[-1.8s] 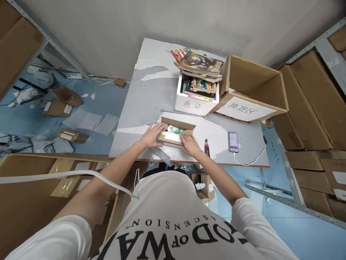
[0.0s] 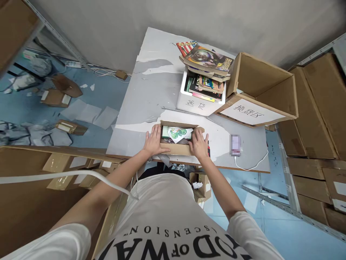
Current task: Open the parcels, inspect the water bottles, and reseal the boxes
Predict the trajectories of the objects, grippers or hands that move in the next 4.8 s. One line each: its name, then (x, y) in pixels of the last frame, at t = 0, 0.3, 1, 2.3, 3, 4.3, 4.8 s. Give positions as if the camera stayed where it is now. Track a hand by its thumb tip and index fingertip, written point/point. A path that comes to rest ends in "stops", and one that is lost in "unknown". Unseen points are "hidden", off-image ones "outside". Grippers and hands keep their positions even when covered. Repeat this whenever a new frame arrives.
white packing paper with green print: (177, 134) (175, 131) (178, 135) (177, 140) (179, 134) (199, 116) (158, 130)
left hand: (169, 149)/(161, 127) (172, 145)/(169, 130) (169, 141)/(169, 142) unknown
right hand: (189, 141)/(191, 132) (183, 134)/(183, 126) (188, 138)/(185, 136) (179, 144)/(181, 145) (185, 137)/(182, 137) (202, 122)/(200, 125) (173, 132)/(170, 129)

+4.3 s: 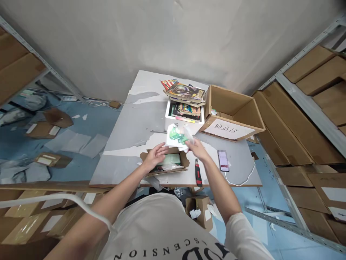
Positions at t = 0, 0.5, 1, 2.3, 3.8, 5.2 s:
small brown cardboard parcel: (168, 161) (165, 162) (167, 166) (167, 161) (159, 139) (159, 139)
white packing paper with green print: (178, 136) (147, 152) (121, 165) stops
green and white product box: (171, 160) (171, 160) (165, 163) (170, 160) (178, 156) (171, 162)
right hand: (182, 141)/(182, 143) (159, 153)/(157, 150) (170, 175)/(171, 164) (157, 170)/(151, 160) (183, 162)/(192, 150) (172, 159)/(168, 155)

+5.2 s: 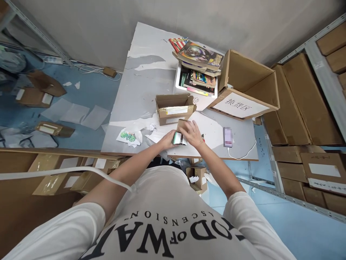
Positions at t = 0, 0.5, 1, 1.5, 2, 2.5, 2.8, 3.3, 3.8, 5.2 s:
cream water bottle: hidden hidden hidden (184, 131) (201, 121) (191, 129) (189, 126) (190, 116) (190, 112) (204, 119)
left hand: (178, 147)/(178, 134) (180, 145)/(179, 133) (178, 145)/(180, 134) (180, 145)/(178, 133) (180, 148)/(169, 126) (180, 150)/(180, 139) (173, 136)/(189, 143) (183, 139)/(175, 129) (172, 126)/(181, 127) (177, 143)/(174, 137)
right hand: (184, 132)/(179, 129) (184, 138)/(184, 139) (181, 141)/(184, 136) (183, 135)/(186, 128) (223, 100)/(217, 94) (213, 105)/(199, 102) (221, 106)/(202, 97) (207, 97)/(204, 93) (207, 90)/(201, 86) (218, 117)/(222, 104)

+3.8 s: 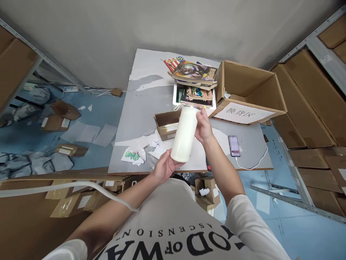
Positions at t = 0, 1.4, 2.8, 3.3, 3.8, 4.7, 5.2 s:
green and white product box: hidden (181, 156) (182, 150) (180, 151) (179, 152) (179, 152) (286, 77)
cream water bottle: (185, 134) (199, 140) (181, 153) hidden hidden hidden hidden
left hand: (168, 149)/(179, 147) (176, 164)/(173, 157) (179, 157)/(176, 145) (179, 160)/(180, 154) (177, 157)/(177, 152) (174, 159)/(174, 154) (168, 159)/(165, 154)
right hand: (198, 113)/(193, 107) (212, 138)/(216, 123) (183, 159)/(181, 151) (188, 153)/(183, 148) (185, 153)/(179, 147) (180, 161)/(178, 154) (283, 83)/(301, 76)

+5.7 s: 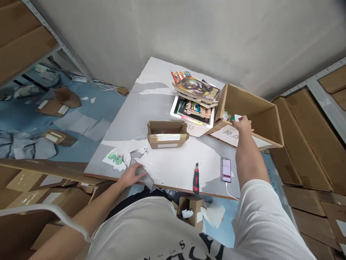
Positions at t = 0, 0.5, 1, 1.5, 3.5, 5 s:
small brown cardboard parcel: (168, 134) (168, 135) (169, 153) (167, 158) (167, 154) (170, 155)
red and black utility knife: (196, 178) (196, 178) (196, 178) (196, 178) (184, 152) (202, 166)
green and white product box: (254, 118) (240, 121) stops
left hand: (146, 173)/(144, 168) (156, 148)/(151, 138) (152, 155)/(153, 152) unknown

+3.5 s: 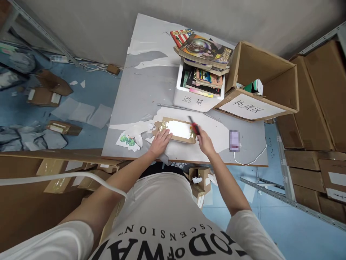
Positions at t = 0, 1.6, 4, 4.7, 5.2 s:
small brown cardboard parcel: (176, 131) (180, 131) (178, 133) (219, 199) (205, 197)
red and black utility knife: (195, 127) (213, 138) (209, 149) stops
white packing paper with green print: (130, 141) (130, 141) (154, 137) (198, 186) (192, 191)
left hand: (167, 142)/(172, 134) (165, 143)/(172, 133) (157, 126)/(155, 125) (209, 180)/(206, 177) (202, 176)/(197, 182)
right hand: (198, 137)/(197, 126) (224, 143)/(209, 137) (187, 139)/(195, 132) (232, 225)/(230, 215) (218, 223)/(217, 218)

